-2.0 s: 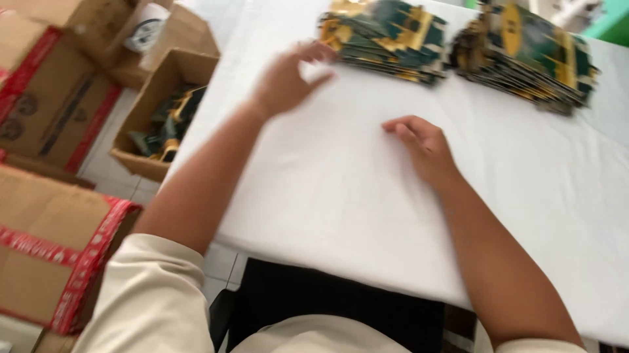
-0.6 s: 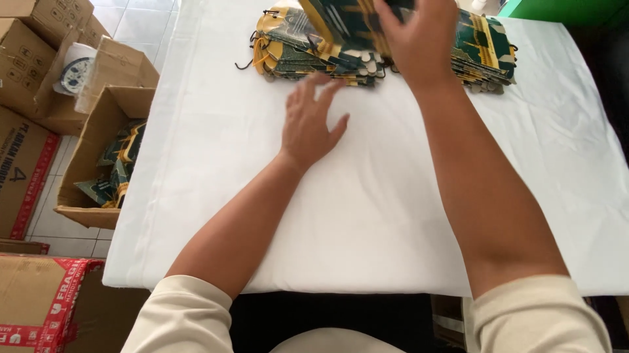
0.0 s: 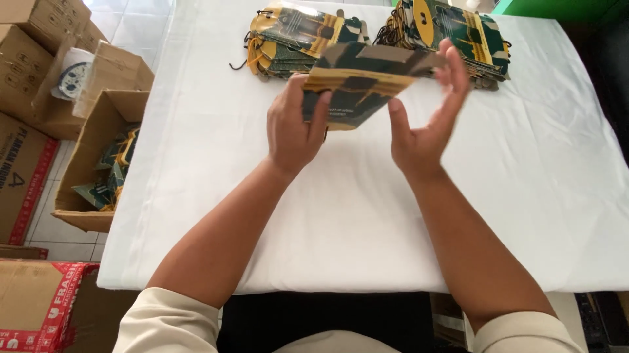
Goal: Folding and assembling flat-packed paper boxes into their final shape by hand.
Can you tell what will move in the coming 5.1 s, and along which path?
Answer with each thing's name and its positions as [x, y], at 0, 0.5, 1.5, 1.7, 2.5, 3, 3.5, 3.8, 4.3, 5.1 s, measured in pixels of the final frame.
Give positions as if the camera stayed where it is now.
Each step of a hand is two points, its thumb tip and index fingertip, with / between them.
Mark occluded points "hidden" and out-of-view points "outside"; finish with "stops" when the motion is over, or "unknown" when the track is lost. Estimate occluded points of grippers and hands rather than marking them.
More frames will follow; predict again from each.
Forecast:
green and yellow paper gift box with cord: [366, 83] [364, 91] [369, 104] [371, 92] [372, 98] [375, 100] [376, 106] [360, 104] [361, 109] [357, 109]
left hand: [325, 93]/[319, 87] [340, 104]/[326, 92] [344, 114]/[331, 101] [359, 121]/[339, 73] [371, 121]/[329, 68] [357, 108]/[343, 73] [374, 151]/[351, 86] [349, 125]/[351, 93] [327, 113]/[332, 103] [319, 94]/[324, 76]
right hand: [397, 97]/[447, 52] [380, 105]/[418, 74] [365, 116]/[374, 117] [366, 115]/[372, 110] [373, 114]/[385, 119] [363, 119]/[383, 108] [385, 103]/[388, 76] [366, 111]/[354, 94] [375, 112]/[367, 96] [386, 120]/[384, 92]

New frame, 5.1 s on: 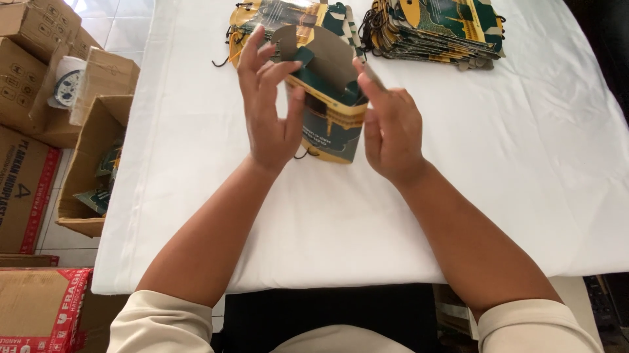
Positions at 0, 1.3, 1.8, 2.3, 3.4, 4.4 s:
green and yellow paper gift box with cord: [329, 101] [343, 92] [345, 93] [324, 92] [329, 92] [333, 94]
left hand: [295, 87]/[300, 69] [329, 119]/[332, 111] [329, 119]/[333, 111] [313, 108]/[279, 52] [343, 123]/[347, 101] [341, 135]/[330, 122]
right hand: [368, 111]/[362, 81] [350, 111]/[351, 100] [348, 114]/[340, 110] [337, 122]/[362, 99] [354, 120]/[353, 121] [348, 126]/[331, 118]

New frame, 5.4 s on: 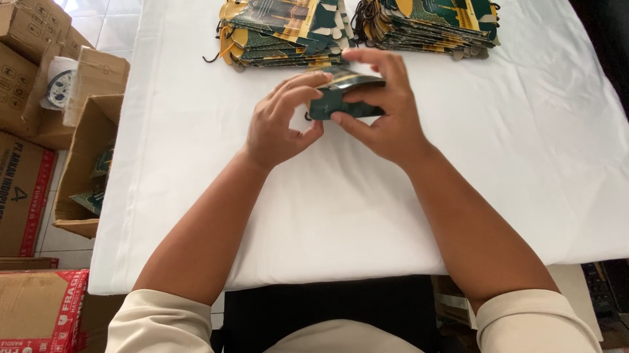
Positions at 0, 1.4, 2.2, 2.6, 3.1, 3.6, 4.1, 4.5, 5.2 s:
green and yellow paper gift box with cord: [342, 93] [339, 91] [343, 93] [341, 94] [342, 93] [336, 82] [329, 87] [323, 89] [316, 86]
left hand: [320, 112]/[314, 93] [340, 115]/[313, 109] [337, 115]/[311, 109] [334, 111]/[309, 107] [333, 117]/[311, 109] [319, 105]/[298, 101] [330, 100]/[334, 76] [333, 102]/[331, 96] [323, 92]/[322, 95]
right hand: [332, 110]/[337, 100] [337, 100]/[340, 97] [338, 97]/[339, 96] [345, 94]/[342, 93] [345, 105]/[350, 104] [369, 88]/[350, 62] [348, 90]/[349, 82] [341, 96]/[336, 79] [333, 104]/[337, 81]

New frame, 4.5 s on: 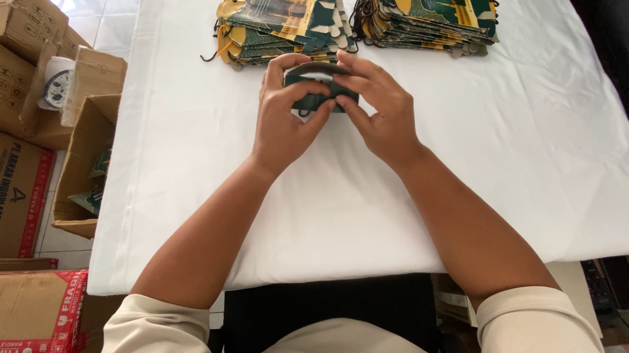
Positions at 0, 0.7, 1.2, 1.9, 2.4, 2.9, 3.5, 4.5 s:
green and yellow paper gift box with cord: [321, 87] [314, 84] [329, 70] [324, 75] [333, 95] [338, 101] [335, 98] [323, 88]
left hand: [331, 100]/[329, 94] [321, 91]/[320, 93] [308, 89]/[302, 67] [306, 106]/[288, 60] [339, 135]/[323, 103] [342, 142]/[327, 112] [339, 139]/[318, 107] [318, 114]/[291, 51]
right hand: [339, 94]/[334, 77] [331, 102]/[335, 79] [350, 84]/[357, 57] [324, 123]/[340, 75] [347, 104]/[340, 73] [338, 104]/[352, 87] [341, 95]/[353, 75] [338, 106]/[349, 60]

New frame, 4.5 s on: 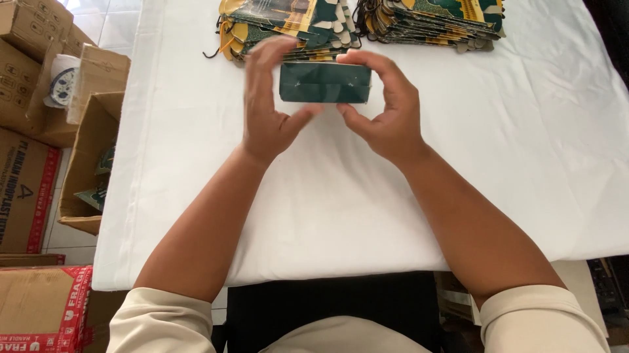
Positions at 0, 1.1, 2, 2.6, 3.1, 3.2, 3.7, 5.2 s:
green and yellow paper gift box with cord: [324, 83] [332, 60] [331, 83] [328, 85] [323, 79] [330, 86] [330, 88] [330, 92]
left hand: [320, 111]/[292, 47] [309, 85]/[289, 46] [343, 123]/[302, 55] [325, 114]/[303, 62] [330, 107]/[291, 55] [334, 116]/[305, 63] [342, 119]/[305, 61] [318, 100]/[315, 85]
right hand: [340, 102]/[351, 55] [356, 75]/[416, 15] [330, 126]/[357, 41] [342, 99]/[349, 106] [460, 42]/[448, 54] [423, 65]/[415, 73] [361, 99]/[366, 72] [343, 95]/[333, 81]

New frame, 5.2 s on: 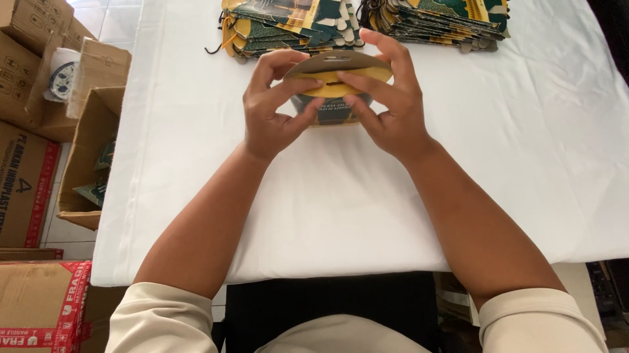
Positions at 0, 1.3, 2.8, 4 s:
left hand: [323, 97]/[320, 82] [321, 88]/[287, 46] [312, 84]/[312, 83] [333, 108]/[323, 74]
right hand: [348, 93]/[338, 78] [353, 85]/[364, 66] [362, 94]/[345, 82] [380, 60]/[377, 54]

